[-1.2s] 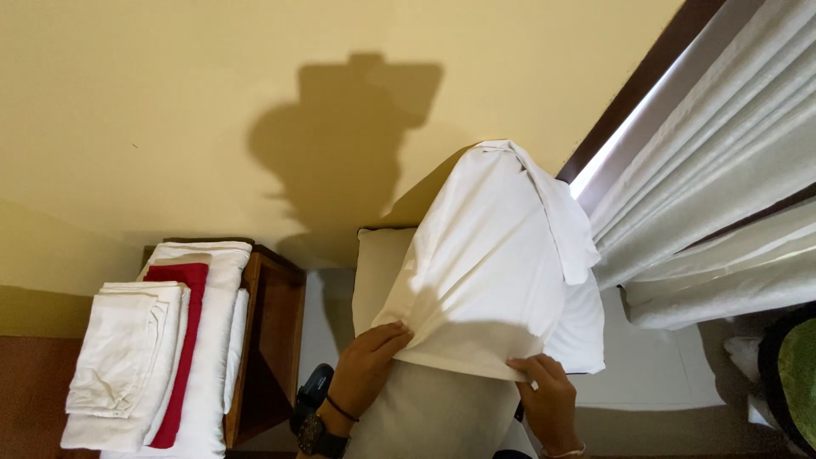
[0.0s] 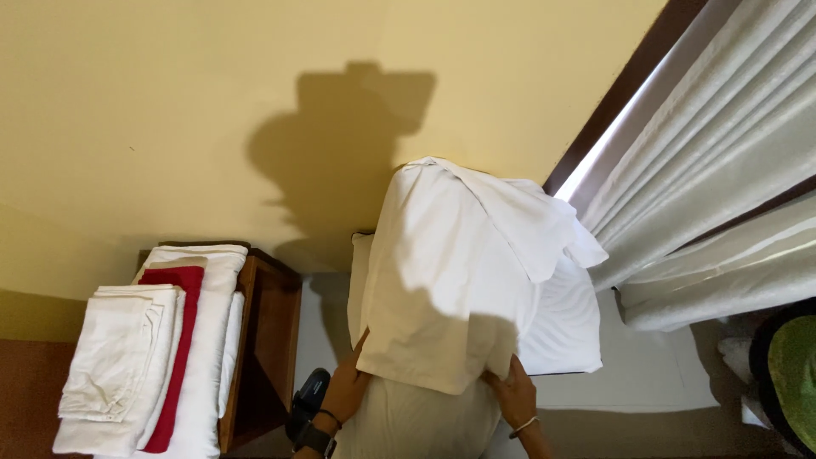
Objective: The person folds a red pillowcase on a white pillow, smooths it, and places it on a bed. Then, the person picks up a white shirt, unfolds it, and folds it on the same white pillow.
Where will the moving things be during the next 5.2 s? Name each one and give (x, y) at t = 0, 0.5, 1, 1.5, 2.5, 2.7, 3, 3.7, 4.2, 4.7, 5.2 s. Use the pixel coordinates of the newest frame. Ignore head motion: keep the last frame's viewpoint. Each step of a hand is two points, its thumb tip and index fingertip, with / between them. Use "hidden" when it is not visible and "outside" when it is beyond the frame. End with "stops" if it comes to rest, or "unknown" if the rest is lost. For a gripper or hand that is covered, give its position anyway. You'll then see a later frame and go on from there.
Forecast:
white pillowcase: (456, 274) (490, 272) (476, 285) (477, 280) (481, 313) (480, 311) (474, 309) (472, 311) (476, 300) (474, 299) (470, 305)
off-white patterned pillow: (421, 414) (479, 404) (477, 401) (475, 397) (478, 437) (483, 434) (474, 426) (480, 425) (489, 423) (487, 426) (484, 430)
left hand: (374, 366)/(367, 329) (382, 363)/(386, 332) (372, 393)/(373, 379) (434, 339)/(435, 299) (430, 435)/(439, 386) (415, 301)/(420, 275) (410, 285)/(403, 274) (406, 310)/(400, 308) (500, 358)/(494, 342) (492, 369)/(485, 354) (487, 363)/(484, 362)
right hand: (483, 374)/(499, 352) (580, 375)/(598, 348) (553, 352)/(564, 330) (524, 343)/(519, 302) (522, 427)/(493, 386) (538, 313)/(519, 289) (512, 294)/(503, 273) (523, 296)/(520, 295) (539, 340)/(529, 324) (533, 353)/(528, 354) (566, 370)/(561, 354)

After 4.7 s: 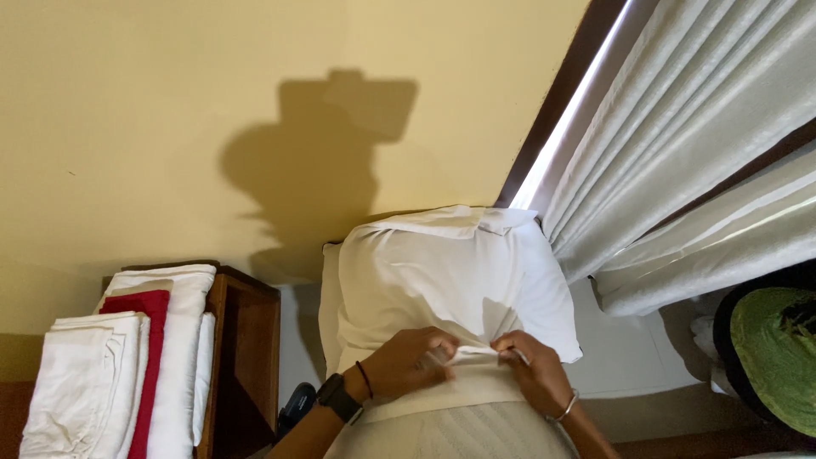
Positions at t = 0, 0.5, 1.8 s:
white pillowcase: (440, 303) (440, 308) (393, 299)
off-white patterned pillow: (459, 431) (460, 433) (424, 427)
left hand: (457, 375)/(452, 359) (455, 368)/(453, 366) (406, 406)/(418, 390)
right hand: (503, 351)/(498, 353) (539, 364)/(534, 348) (443, 382)/(463, 318)

